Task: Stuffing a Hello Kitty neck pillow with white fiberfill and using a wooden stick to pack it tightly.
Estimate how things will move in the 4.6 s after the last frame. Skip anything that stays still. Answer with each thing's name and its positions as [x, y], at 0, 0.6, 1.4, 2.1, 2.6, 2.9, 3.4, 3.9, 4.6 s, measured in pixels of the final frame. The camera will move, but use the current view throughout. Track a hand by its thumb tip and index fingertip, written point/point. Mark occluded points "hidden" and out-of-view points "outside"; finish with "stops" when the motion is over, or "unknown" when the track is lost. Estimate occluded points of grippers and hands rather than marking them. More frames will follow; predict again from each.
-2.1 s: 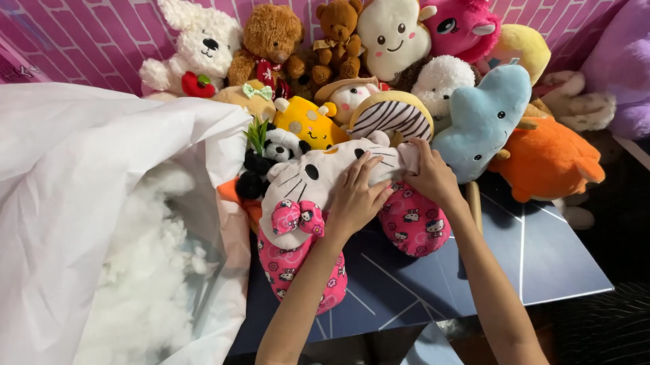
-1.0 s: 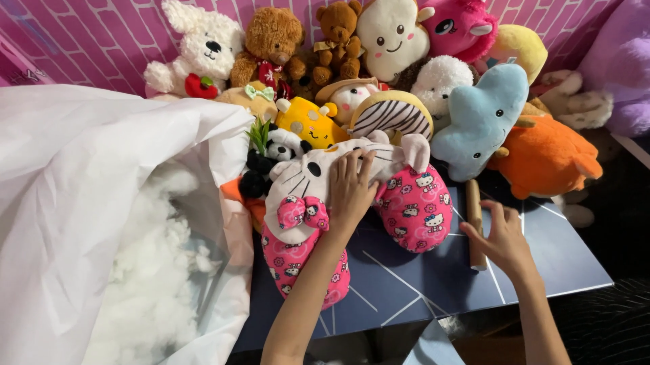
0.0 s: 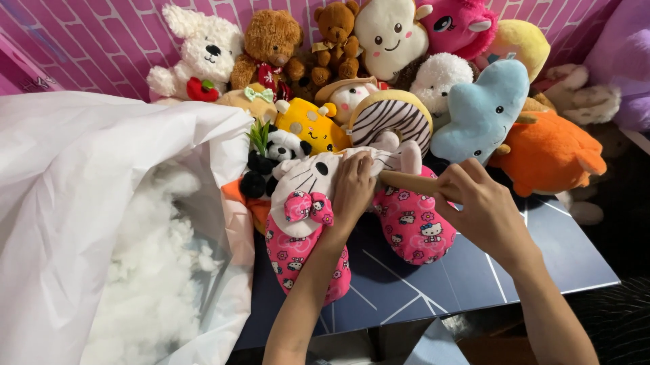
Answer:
brown wooden stick: [421, 186] [415, 183] [406, 198] [424, 193] [396, 196] [416, 188] [381, 190] [381, 193] [415, 191]
left hand: [369, 174]/[372, 161] [379, 182]/[383, 163] [373, 178]/[371, 174] [360, 190]/[372, 165] [357, 180]/[360, 177] [357, 181]/[358, 176] [358, 180]/[358, 177] [356, 182]/[357, 176] [361, 180]/[364, 172]
right hand: [437, 195]/[443, 188] [421, 190]/[437, 156] [400, 201]/[403, 196] [451, 186]/[453, 186] [393, 200]/[396, 197] [433, 172]/[435, 173] [385, 185]/[386, 182] [381, 189]/[383, 186] [439, 179]/[442, 184]

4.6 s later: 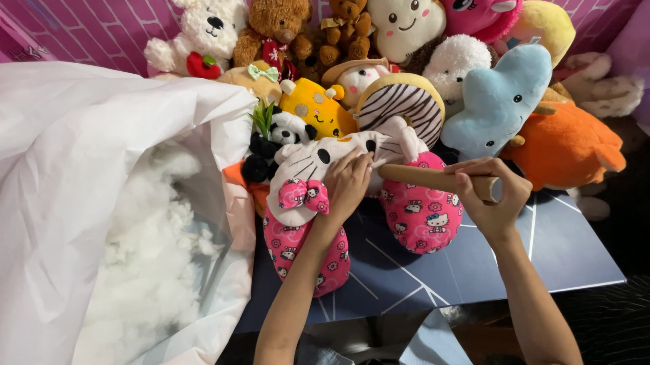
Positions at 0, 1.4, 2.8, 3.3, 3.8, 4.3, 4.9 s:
brown wooden stick: [438, 181] [413, 171] [413, 178] [407, 183] [408, 176] [405, 183] [399, 190]
left hand: [369, 166]/[373, 158] [387, 156]/[383, 163] [393, 162]/[390, 163] [389, 158]/[388, 158] [385, 158]/[385, 157] stops
right hand: [455, 169]/[458, 174] [409, 169]/[413, 168] [407, 180]/[411, 173] [408, 176]/[410, 172] [408, 166]/[405, 163] [403, 175]/[400, 177] [397, 190]/[395, 189]

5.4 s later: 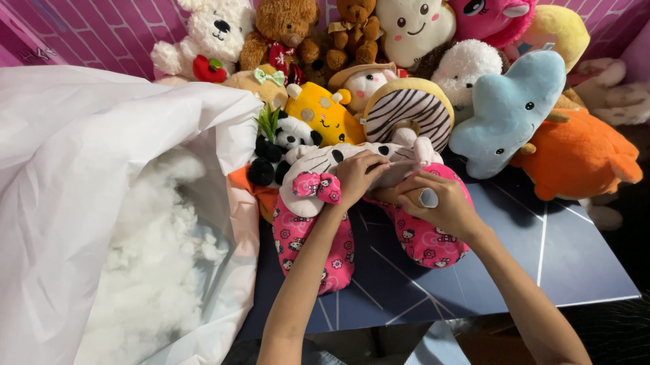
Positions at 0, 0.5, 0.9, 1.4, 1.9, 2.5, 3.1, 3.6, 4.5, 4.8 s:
pink and white Hello Kitty neck pillow: [353, 167] [354, 167] [352, 167] [353, 168] [353, 167] [352, 169] [353, 167] [365, 182] [361, 175] [361, 175]
brown wooden stick: [400, 197] [400, 193] [399, 198] [412, 184] [404, 182] [407, 191] [517, 194] [480, 209] stops
left hand: [390, 166]/[390, 163] [389, 166]/[390, 163] [390, 167]/[391, 164] [392, 168]/[392, 166] [392, 168]/[393, 166] [389, 167]/[393, 165] [388, 174]/[396, 167] [292, 199]/[290, 178] [194, 269]/[172, 247] [169, 341]/[146, 294]
right hand: [399, 197]/[397, 193] [393, 196]/[393, 189] [392, 205]/[389, 198] [401, 180]/[404, 179] [393, 172]/[401, 170] [397, 180]/[404, 181] [557, 195]/[534, 187] [477, 231]/[476, 212] [544, 234]/[535, 194] [376, 259]/[362, 215]

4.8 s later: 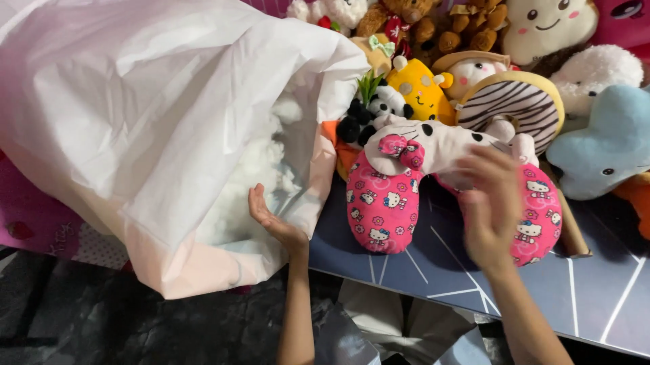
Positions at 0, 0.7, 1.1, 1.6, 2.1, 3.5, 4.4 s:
clump of white fiberfill: hidden [270, 192] [264, 202] [279, 202] [307, 176] [476, 170] [483, 186]
left hand: [260, 228]/[248, 191] [222, 236]/[222, 208] [213, 235]/[213, 205] [218, 233]/[218, 207] [295, 224]/[273, 199] [463, 174]/[463, 156] [466, 187]/[475, 175]
right hand: [471, 194]/[462, 162] [281, 193]/[276, 187] [256, 224]/[260, 191] [281, 211]/[289, 196] [314, 188]/[311, 163] [487, 178]/[481, 158] [492, 191]/[484, 179]

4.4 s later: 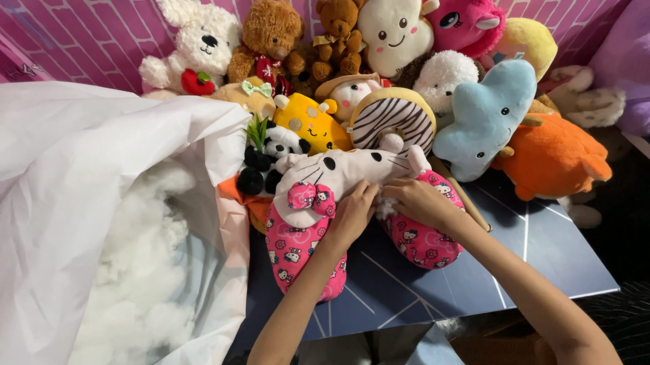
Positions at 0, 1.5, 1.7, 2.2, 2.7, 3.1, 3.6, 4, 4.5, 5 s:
clump of white fiberfill: [384, 205] [386, 198] [388, 199] [386, 206] [388, 199] [387, 197] [386, 194] [391, 191] stops
left hand: [371, 209]/[374, 197] [375, 215]/[377, 196] [377, 212]/[377, 202] [385, 219]/[387, 206] [383, 209]/[384, 196] [382, 209]/[387, 204] [391, 216]/[391, 210] [389, 221]/[386, 213] [397, 209]/[393, 203] [397, 206]/[391, 202]
right hand: [393, 207]/[383, 198] [387, 195]/[400, 189] [398, 196]/[398, 191] [387, 201]/[397, 206] [394, 201]/[398, 202] [407, 183]/[409, 190] [391, 194]/[404, 197] [404, 190]/[409, 193] [407, 198]/[410, 191] [403, 195]/[407, 191]

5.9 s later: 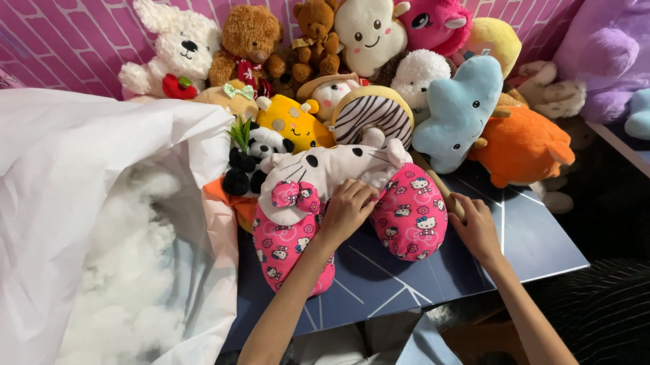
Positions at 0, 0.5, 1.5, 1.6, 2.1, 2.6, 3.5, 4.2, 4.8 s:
brown wooden stick: [443, 190] [475, 168] [384, 161] [384, 160] [393, 157] [375, 170] [375, 178] [389, 184] [395, 186]
left hand: [376, 203]/[376, 196] [372, 199]/[371, 196] [363, 192]/[365, 196] [365, 194]/[363, 202] [328, 184]/[335, 177] [330, 190]/[338, 177] [341, 187]/[346, 171] [343, 186]/[353, 156] [357, 174]/[360, 173]
right hand: [450, 217]/[455, 194] [493, 154]/[497, 146] [372, 138]/[382, 153] [371, 136]/[384, 155] [391, 131]/[406, 152] [364, 150]/[373, 165] [367, 168]/[361, 170] [385, 180]/[380, 179] [386, 185]/[385, 182]

